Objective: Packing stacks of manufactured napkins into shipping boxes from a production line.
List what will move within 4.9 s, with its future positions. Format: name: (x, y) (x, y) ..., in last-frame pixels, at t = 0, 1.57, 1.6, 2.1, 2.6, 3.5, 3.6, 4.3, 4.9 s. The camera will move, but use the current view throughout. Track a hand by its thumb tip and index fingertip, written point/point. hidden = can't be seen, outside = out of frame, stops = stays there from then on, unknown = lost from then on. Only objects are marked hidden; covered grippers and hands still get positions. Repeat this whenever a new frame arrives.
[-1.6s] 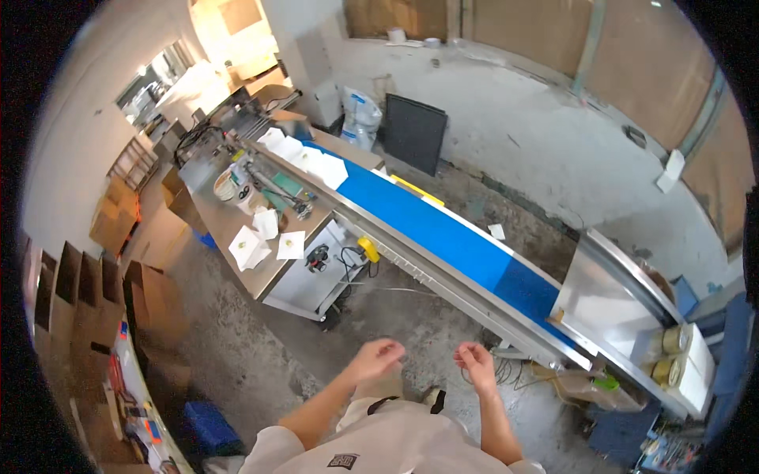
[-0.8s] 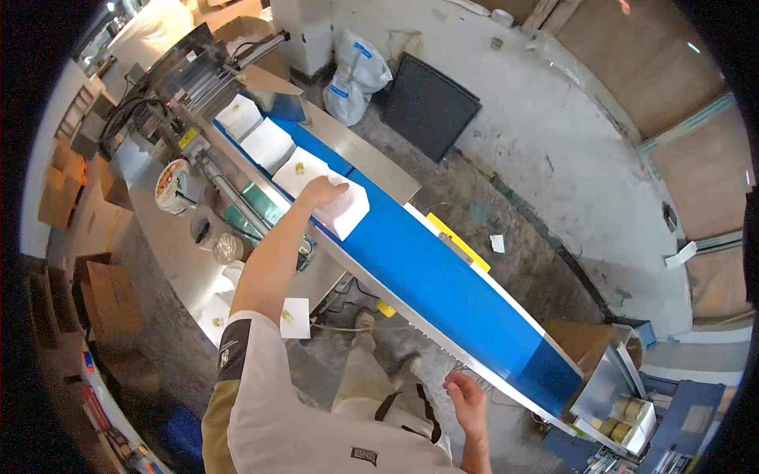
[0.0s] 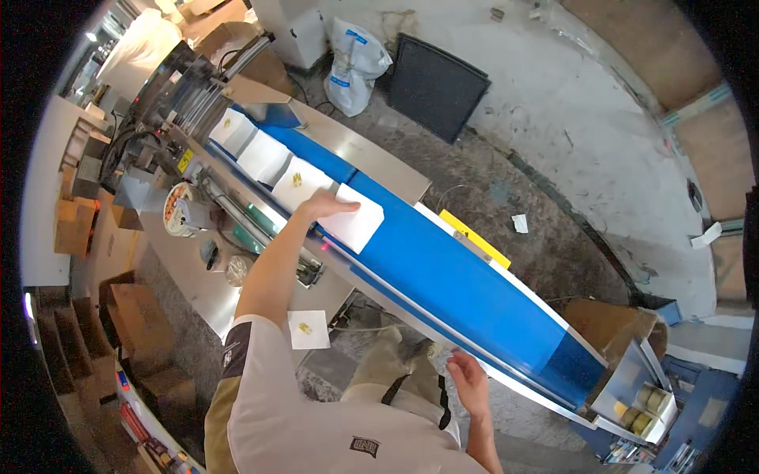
white napkin stack: (353, 219) (367, 231) stops
yellow tape-wrapped cylindrical weight: (637, 421) (637, 421) (637, 421) (637, 421) (637, 421) (634, 459) (628, 460) (644, 445) (651, 427)
thick white napkin stack: hidden hidden hidden hidden (659, 431) (659, 431) (659, 431) (647, 414) (639, 414)
left hand: (361, 207)/(338, 199) (543, 441)/(541, 438) (545, 445)/(544, 442) (635, 432)/(635, 426) (666, 381)/(660, 377) (653, 430)/(652, 415) (652, 430)/(655, 414) (639, 414)/(641, 400) (639, 399)/(639, 387)
right hand: (455, 367)/(458, 356) outside/(516, 472) outside/(518, 473) outside (629, 454)/(636, 448) (643, 463)/(645, 449) (638, 463)/(639, 451) (644, 449)/(653, 435) (650, 421)/(663, 410)

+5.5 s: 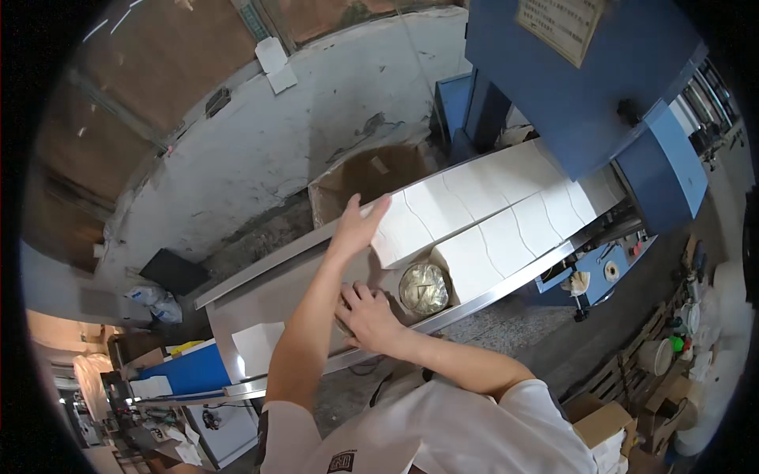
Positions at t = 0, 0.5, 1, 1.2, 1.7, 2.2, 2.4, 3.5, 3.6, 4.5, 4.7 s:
olive tape-wrapped cylindrical weight: (359, 310) (368, 309) (386, 240) (397, 226) (392, 234) stops
white napkin stack with gold logo: (398, 230) (397, 234) (277, 275) (301, 311) (326, 304) (331, 302) (334, 299) (339, 294) stops
small bunch of gold-logo napkins: hidden hidden hidden hidden hidden hidden hidden hidden hidden (283, 226) (315, 201)
left hand: (388, 201)/(363, 201) (396, 207)/(382, 205) (255, 265)/(257, 249) (293, 296)/(285, 281) (314, 306)/(317, 302) (310, 312)/(316, 310) (313, 309)/(320, 308) (329, 299)/(325, 293) (330, 299)/(328, 294) (260, 233)/(270, 228) (281, 222)/(273, 219)
right hand: (354, 337)/(341, 298) (354, 341)/(341, 304) (381, 259)/(371, 231) (370, 246)/(362, 220) (351, 268)/(342, 278) (340, 279)/(349, 272) (330, 292)/(346, 274) (348, 273)/(354, 268) (348, 273)/(355, 269) (357, 273)/(362, 267) (354, 273)/(364, 267)

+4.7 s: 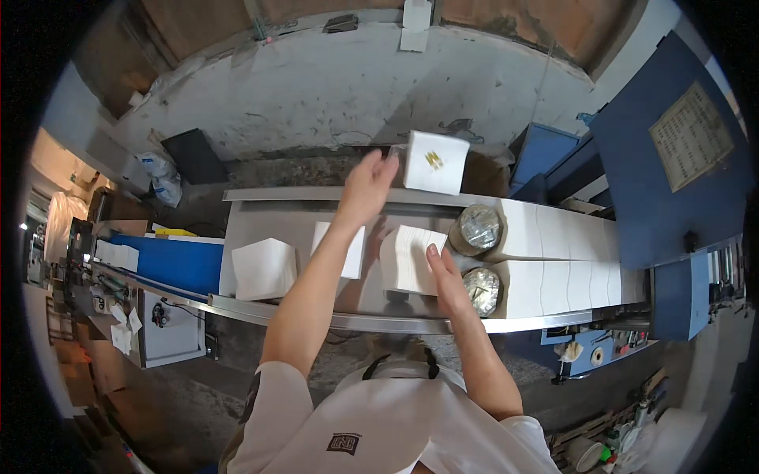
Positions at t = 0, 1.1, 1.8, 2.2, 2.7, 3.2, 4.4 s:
white napkin stack with gold logo: (412, 260) (423, 261) (416, 262) (411, 261) (388, 267) (397, 276) (387, 256)
small bunch of gold-logo napkins: hidden (384, 261) (408, 174) hidden hidden hidden hidden
left hand: (396, 161)/(379, 153) (373, 260)/(374, 259) (375, 177)/(385, 169) (399, 252)/(393, 247) (371, 263)/(379, 251) (361, 258)/(366, 249) (370, 253)/(360, 241)
right hand: (435, 246)/(433, 244) (443, 249)/(443, 245) (439, 251)/(444, 246) (434, 255)/(430, 248) (428, 266)/(432, 252) (418, 272)/(434, 253) (407, 257)/(409, 243)

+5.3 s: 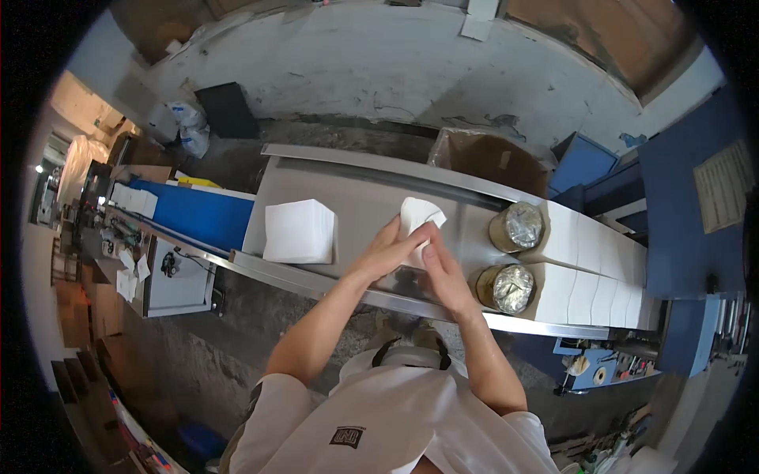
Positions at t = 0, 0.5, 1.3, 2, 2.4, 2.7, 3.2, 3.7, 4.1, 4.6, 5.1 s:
thick white napkin stack: (299, 231) (299, 231) (301, 230) (323, 226) (308, 231) (305, 232) (318, 233) (322, 236) stops
left hand: (428, 232)/(420, 220) (386, 224)/(379, 212) (302, 219)/(290, 225) (292, 215)/(308, 221) (291, 234)/(301, 224) (290, 237)/(300, 223) (278, 232)/(286, 232) (277, 230)/(279, 224) (284, 229)/(295, 232) stops
right hand: (429, 250)/(434, 229) (389, 278)/(396, 256) (322, 235)/(333, 220) (360, 216)/(345, 219) (347, 225)/(339, 227) (340, 225)/(339, 228) (334, 230)/(362, 222) (330, 238)/(380, 223) (328, 243)/(377, 220) (333, 245)/(384, 223) (336, 245)/(384, 225)

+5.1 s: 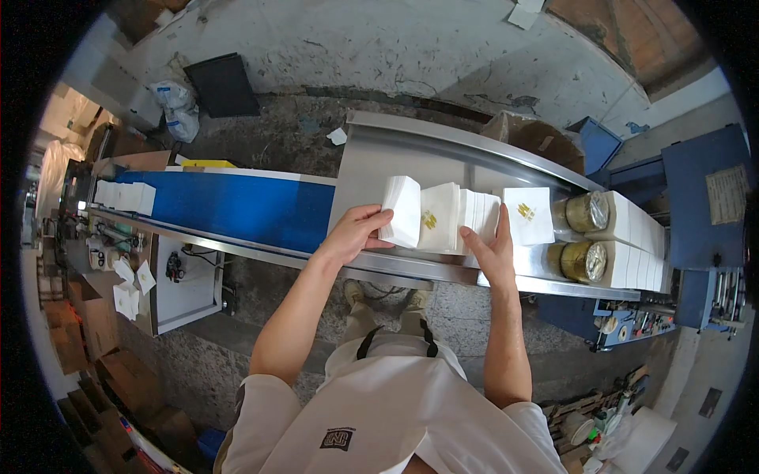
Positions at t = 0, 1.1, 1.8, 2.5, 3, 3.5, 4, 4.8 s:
thin bunch of white napkins: (401, 210) (401, 211) (400, 212) (400, 213) (404, 212) (406, 211) (366, 204) (357, 205)
left hand: (392, 212)/(400, 215) (389, 211)/(400, 214) (389, 213)/(400, 215) (388, 218)/(402, 217) (424, 204)/(422, 208) (408, 221)/(408, 214) (369, 199)/(353, 177) (445, 217)/(440, 202)
right hand: (468, 231)/(503, 208) (468, 231)/(504, 208) (468, 230)/(502, 210) (467, 231)/(502, 210) (454, 234)/(498, 202) (452, 230)/(493, 195) (473, 231)/(513, 200) (465, 226)/(467, 216)

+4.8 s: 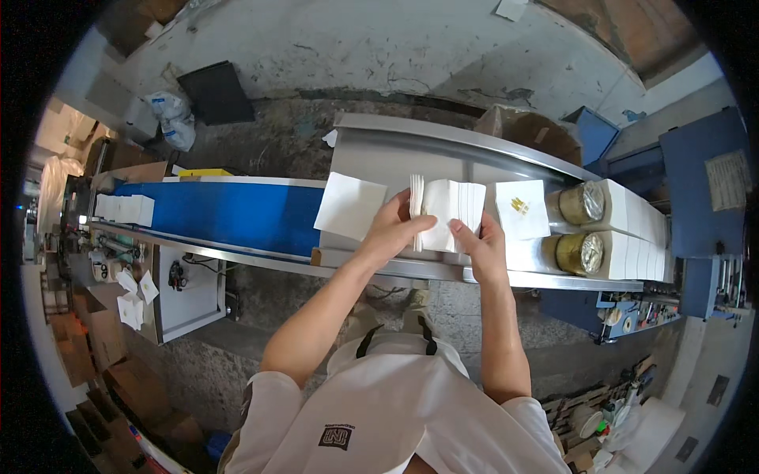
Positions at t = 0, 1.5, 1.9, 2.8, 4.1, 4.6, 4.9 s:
thick white napkin stack: (448, 216) (503, 210) (519, 213) (519, 214) (503, 216) stops
left hand: (436, 216)/(431, 200) (472, 218)/(485, 187) (488, 221)/(505, 191) (498, 222)/(507, 195) (488, 219)/(490, 198) (490, 223)/(489, 196) (493, 222)/(491, 196)
right hand: (457, 223)/(459, 213) (533, 223)/(542, 205) (551, 230)/(562, 211) (555, 232)/(559, 214) (532, 233)/(536, 215) (538, 232)/(535, 213) (545, 232)/(541, 213)

